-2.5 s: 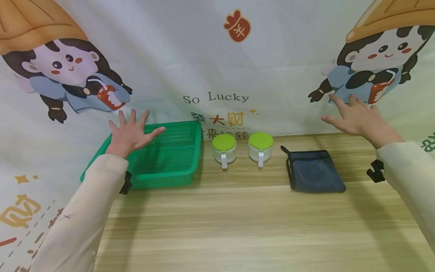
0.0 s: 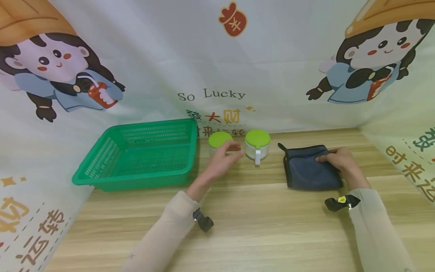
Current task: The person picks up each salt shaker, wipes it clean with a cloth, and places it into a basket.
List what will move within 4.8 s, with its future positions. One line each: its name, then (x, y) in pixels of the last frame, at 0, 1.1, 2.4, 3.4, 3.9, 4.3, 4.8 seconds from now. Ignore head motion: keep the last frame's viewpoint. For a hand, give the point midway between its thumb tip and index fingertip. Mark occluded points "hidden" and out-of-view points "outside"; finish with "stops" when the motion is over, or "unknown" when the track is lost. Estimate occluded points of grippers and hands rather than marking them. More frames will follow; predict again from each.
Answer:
clear salt shaker with green lid: (258, 145) (258, 145) (256, 145) (253, 144) (249, 142) (248, 134) (243, 130)
dark blue cloth: (311, 168) (312, 165) (318, 156) (316, 152) (312, 152) (308, 157) (295, 172)
left hand: (236, 146) (249, 154) (250, 153) (245, 152) (240, 151) (237, 146) (233, 143)
right hand: (309, 154) (306, 147) (307, 132) (302, 129) (297, 129) (291, 133) (273, 148)

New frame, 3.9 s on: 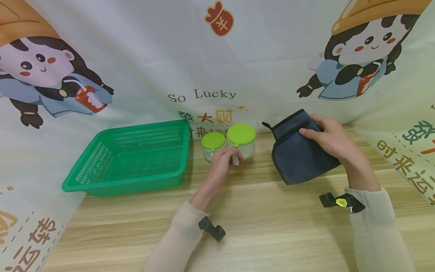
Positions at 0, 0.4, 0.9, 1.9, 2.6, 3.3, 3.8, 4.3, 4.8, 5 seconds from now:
clear salt shaker with green lid: (241, 141) (239, 134) (235, 129) (239, 130) (242, 132) stops
dark blue cloth: (303, 150) (300, 154) (287, 170) (265, 173) (265, 174) (268, 175) (275, 184) (269, 176) (274, 180) (269, 174)
left hand: (233, 151) (230, 147) (225, 143) (229, 145) stops
right hand: (288, 127) (282, 131) (265, 147) (243, 146) (240, 150) (242, 150) (243, 156) (243, 150) (244, 155) (245, 149)

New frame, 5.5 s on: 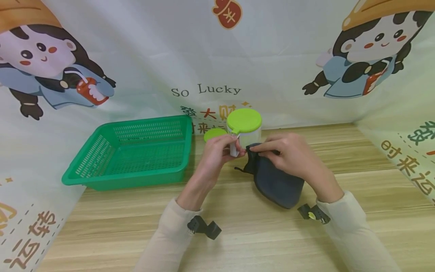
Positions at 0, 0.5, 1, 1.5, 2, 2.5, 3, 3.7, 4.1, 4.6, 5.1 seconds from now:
right hand: (248, 151) (249, 152) (249, 146) (249, 152) (250, 146) (251, 153) (251, 145) (252, 147) (251, 146) (252, 150) (254, 143)

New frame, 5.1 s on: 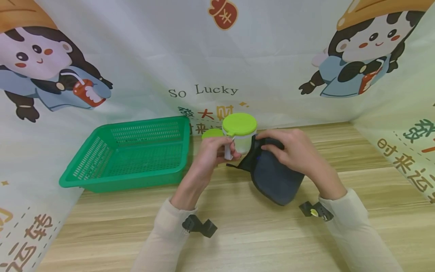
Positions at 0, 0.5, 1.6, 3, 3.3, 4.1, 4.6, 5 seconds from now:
dark blue cloth: (276, 172) (280, 169) (271, 171) (266, 166) (266, 161) (271, 166) (272, 156) (275, 163)
right hand: (251, 143) (255, 140) (253, 139) (254, 134) (254, 131) (257, 134) (260, 130) (260, 132)

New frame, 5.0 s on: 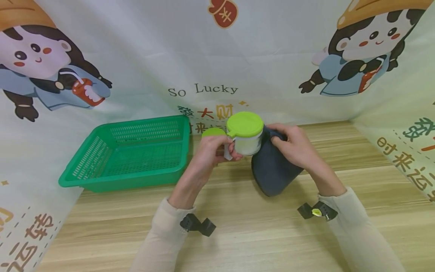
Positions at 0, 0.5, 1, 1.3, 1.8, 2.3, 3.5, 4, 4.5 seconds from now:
clear salt shaker with green lid: (245, 133) (246, 134) (247, 135) (249, 135) (249, 134) (251, 138) (254, 145) (254, 145) (256, 149)
dark blue cloth: (275, 162) (278, 165) (280, 166) (278, 158) (280, 161) (279, 156) (279, 159) (280, 167) (281, 172)
right hand: (260, 132) (261, 134) (262, 135) (261, 130) (263, 132) (264, 129) (261, 131) (259, 136) (256, 140)

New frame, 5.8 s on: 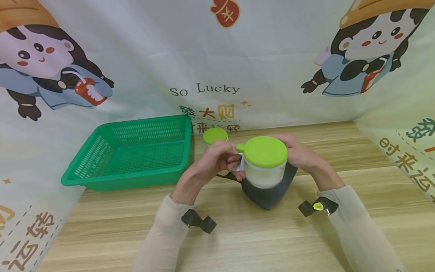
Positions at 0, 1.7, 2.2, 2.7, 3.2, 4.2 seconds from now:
clear salt shaker with green lid: (265, 162) (269, 168) (259, 152) (248, 138) (244, 132) (244, 129)
dark blue cloth: (274, 190) (266, 198) (280, 172) (279, 161) (276, 167) (256, 178)
left hand: (227, 155) (230, 158) (223, 149) (219, 143) (220, 141) (225, 141)
right hand: (253, 147) (253, 155) (258, 136) (260, 132) (257, 135) (235, 150)

